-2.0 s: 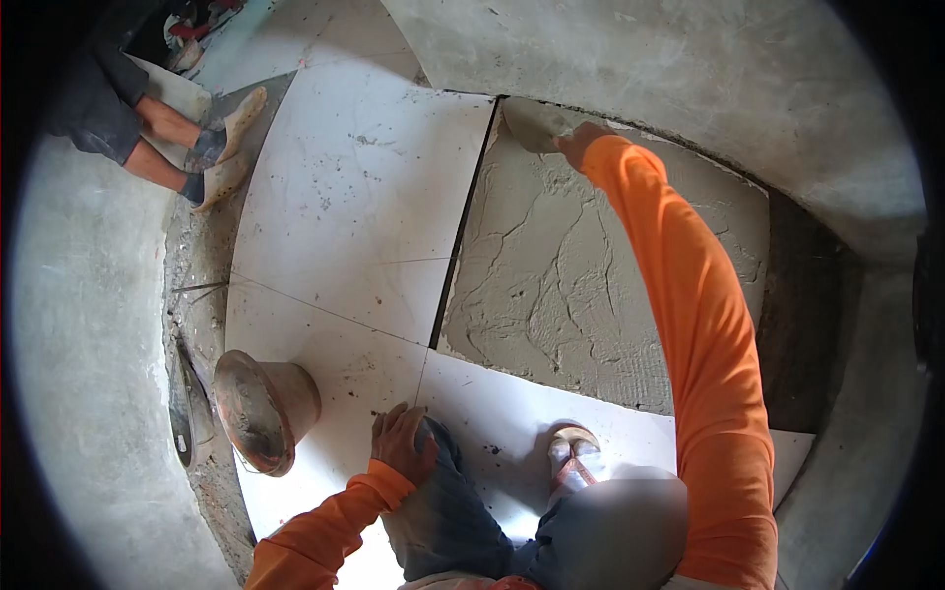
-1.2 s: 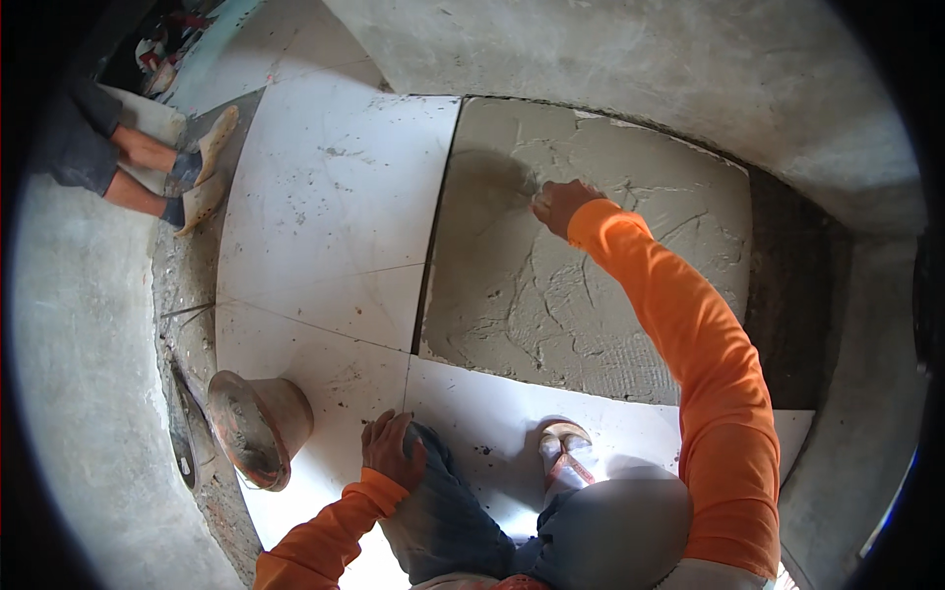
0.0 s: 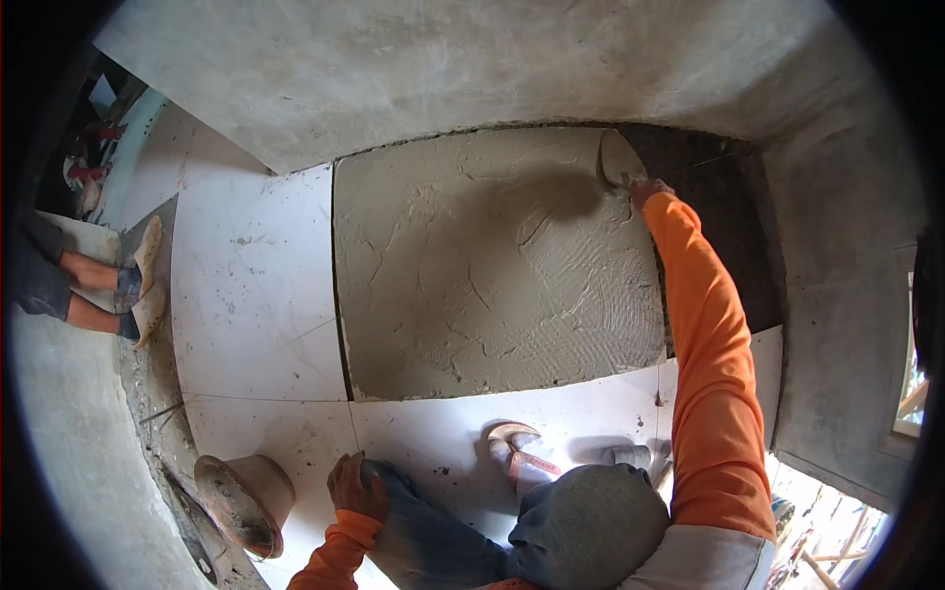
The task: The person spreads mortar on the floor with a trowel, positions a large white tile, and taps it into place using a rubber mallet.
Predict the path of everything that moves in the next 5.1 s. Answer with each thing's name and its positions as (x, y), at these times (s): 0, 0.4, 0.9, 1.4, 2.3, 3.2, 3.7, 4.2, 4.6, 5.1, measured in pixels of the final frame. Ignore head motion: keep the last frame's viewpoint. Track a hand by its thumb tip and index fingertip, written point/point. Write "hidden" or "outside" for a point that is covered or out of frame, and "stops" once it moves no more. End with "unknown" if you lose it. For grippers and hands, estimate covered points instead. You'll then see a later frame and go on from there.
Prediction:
metal mortar trowel: (619, 162) (611, 159) (421, 266) (434, 216) (386, 355) (426, 372) (404, 370) (415, 371) (560, 348) (599, 346)
right hand: (630, 179)/(650, 185) (613, 177)/(620, 176) (459, 283)/(466, 280) (465, 229)/(480, 232) (415, 362)/(435, 344) (465, 366)/(477, 342) (456, 392)/(467, 375) (465, 409)/(470, 393) (588, 410)/(593, 399) (617, 403)/(625, 392)

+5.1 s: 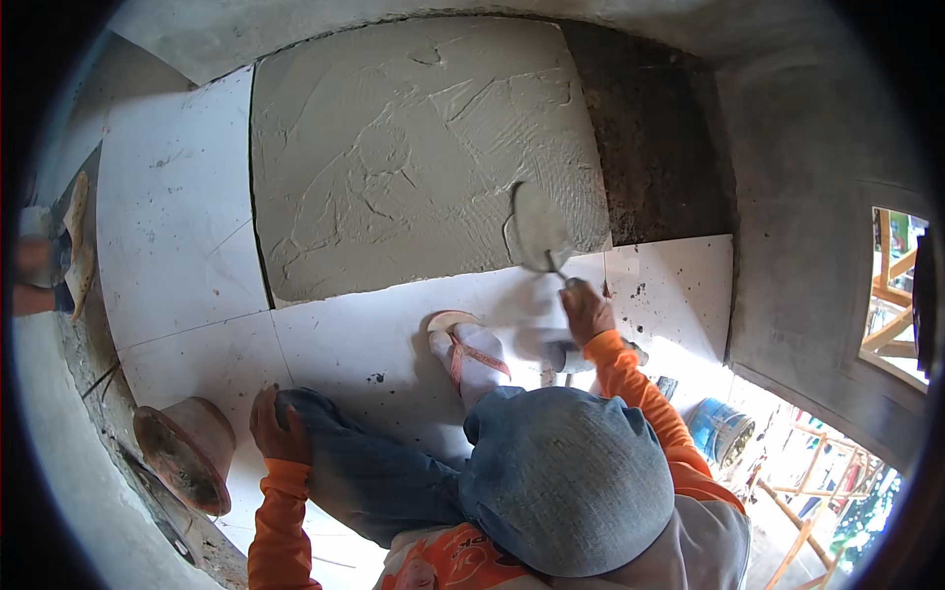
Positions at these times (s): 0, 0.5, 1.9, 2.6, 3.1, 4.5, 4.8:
metal mortar trowel: (540, 232) (604, 208) (490, 132) (174, 358) (171, 437) (173, 439) (182, 448)
left hand: (290, 408)/(274, 387) (288, 409)/(273, 387) (294, 409)/(275, 389) (287, 458)/(286, 458) (307, 453)/(286, 451) stops
right hand: (564, 293)/(572, 283) (619, 259)/(625, 256) (527, 136)/(529, 129) (216, 344)/(186, 332) (155, 423)/(157, 411) (173, 426)/(161, 410) (184, 444)/(177, 419)

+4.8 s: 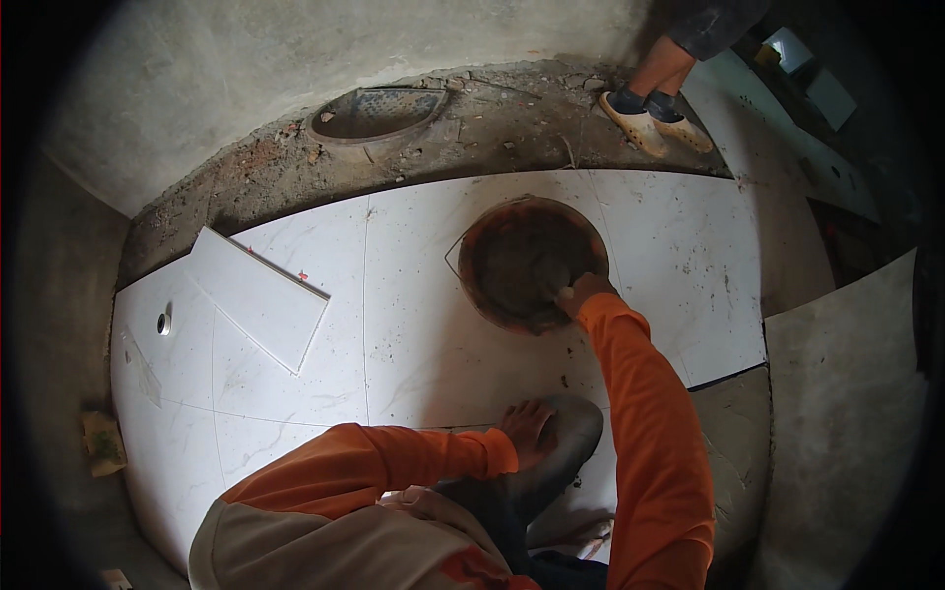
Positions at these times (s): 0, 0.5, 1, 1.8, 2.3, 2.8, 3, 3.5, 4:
metal mortar trowel: (551, 277) (538, 275) (645, 306) (718, 510) (724, 512) (734, 519) (714, 495) (706, 468) (734, 528)
right hand: (563, 292)/(584, 291) (560, 304)/(573, 302) (681, 371)/(665, 372) (688, 547)/(701, 543) (693, 550)/(706, 546) (699, 549)/(711, 547) (694, 527)/(696, 526) (690, 500)/(690, 502) (721, 542)/(715, 553)

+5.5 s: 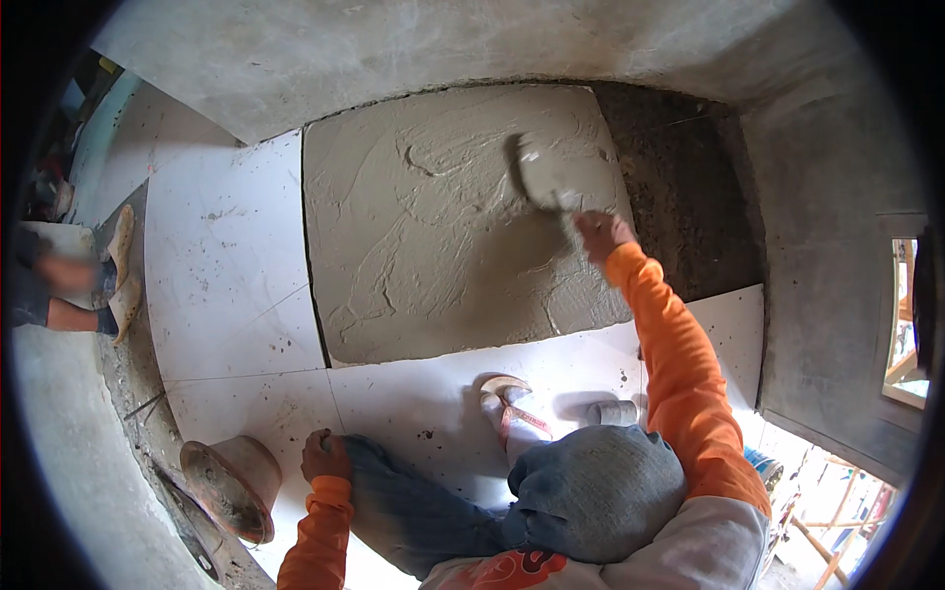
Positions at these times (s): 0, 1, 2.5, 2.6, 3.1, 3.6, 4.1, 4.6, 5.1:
metal mortar trowel: (546, 178) (615, 255) (408, 135) (424, 127) (346, 180) (362, 175) (339, 207) (408, 148) (376, 324)
right hand: (578, 218)/(577, 228) (647, 297)/(652, 294) (444, 177)/(442, 171) (445, 160)/(454, 159) (388, 197)/(391, 186) (387, 199)/(400, 198) (385, 226)/(377, 215) (447, 172)/(452, 169) (440, 332)/(440, 308)

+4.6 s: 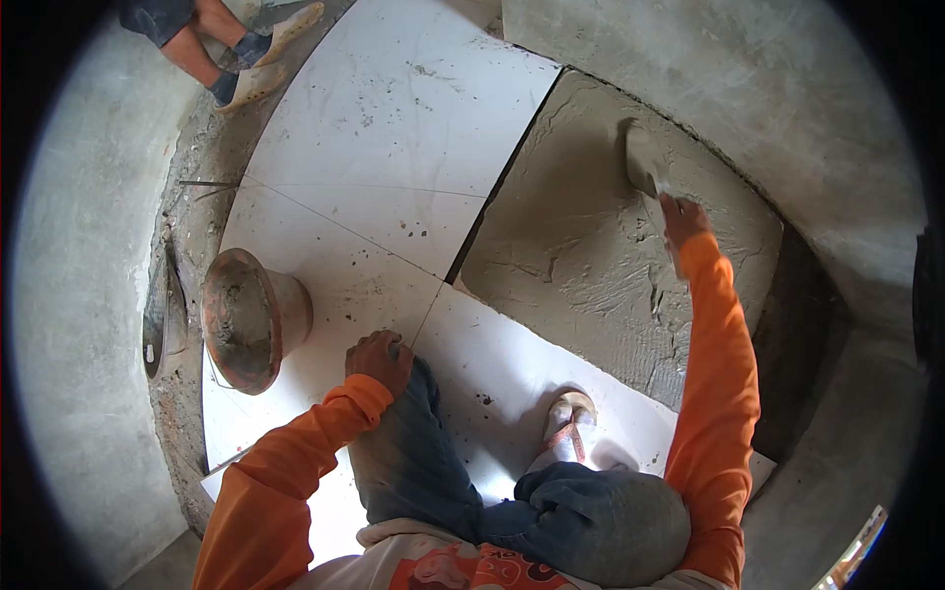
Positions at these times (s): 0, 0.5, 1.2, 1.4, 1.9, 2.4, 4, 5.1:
metal mortar trowel: (645, 162) (527, 280) (623, 188) (685, 188) (688, 207) (626, 300) (704, 280) (619, 215)
right hand: (662, 207)/(664, 207) (580, 329)/(588, 308) (657, 230)/(656, 220) (692, 242)/(698, 233) (685, 280)/(697, 254) (656, 350)/(659, 339) (684, 340)/(690, 332) (664, 271)/(660, 256)

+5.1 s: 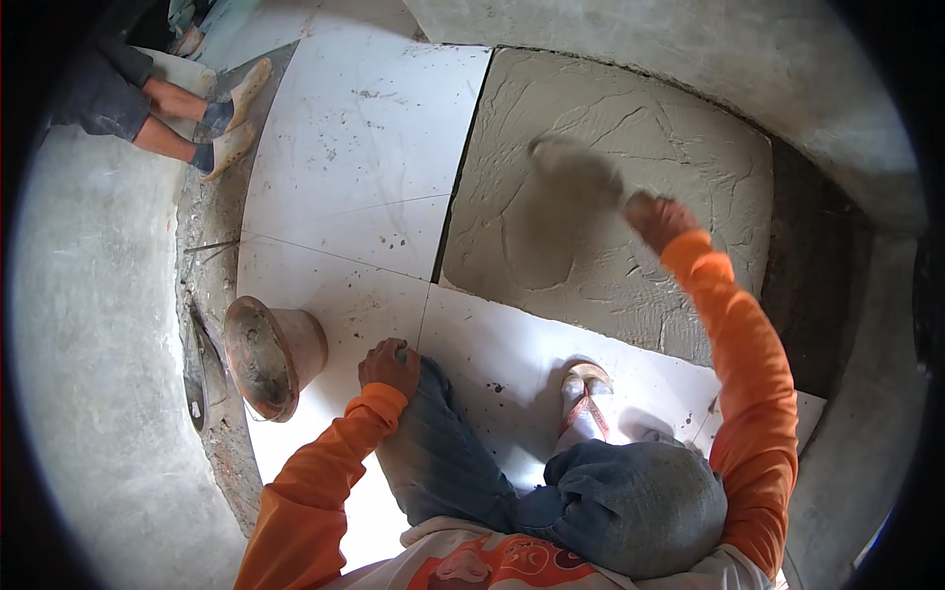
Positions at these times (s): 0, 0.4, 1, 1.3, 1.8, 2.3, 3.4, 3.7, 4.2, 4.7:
metal mortar trowel: (583, 176) (592, 110) (579, 231) (650, 99) (604, 301) (685, 136) (643, 219) (705, 139) (643, 310) (659, 166)
right hand: (645, 219)/(638, 204) (628, 129)/(636, 135) (645, 252)/(649, 230) (683, 129)/(694, 124) (665, 321)/(674, 309) (720, 154)/(725, 168) (682, 264)/(689, 247) (739, 179)/(739, 173) (697, 340)/(704, 329) (701, 207)/(707, 198)

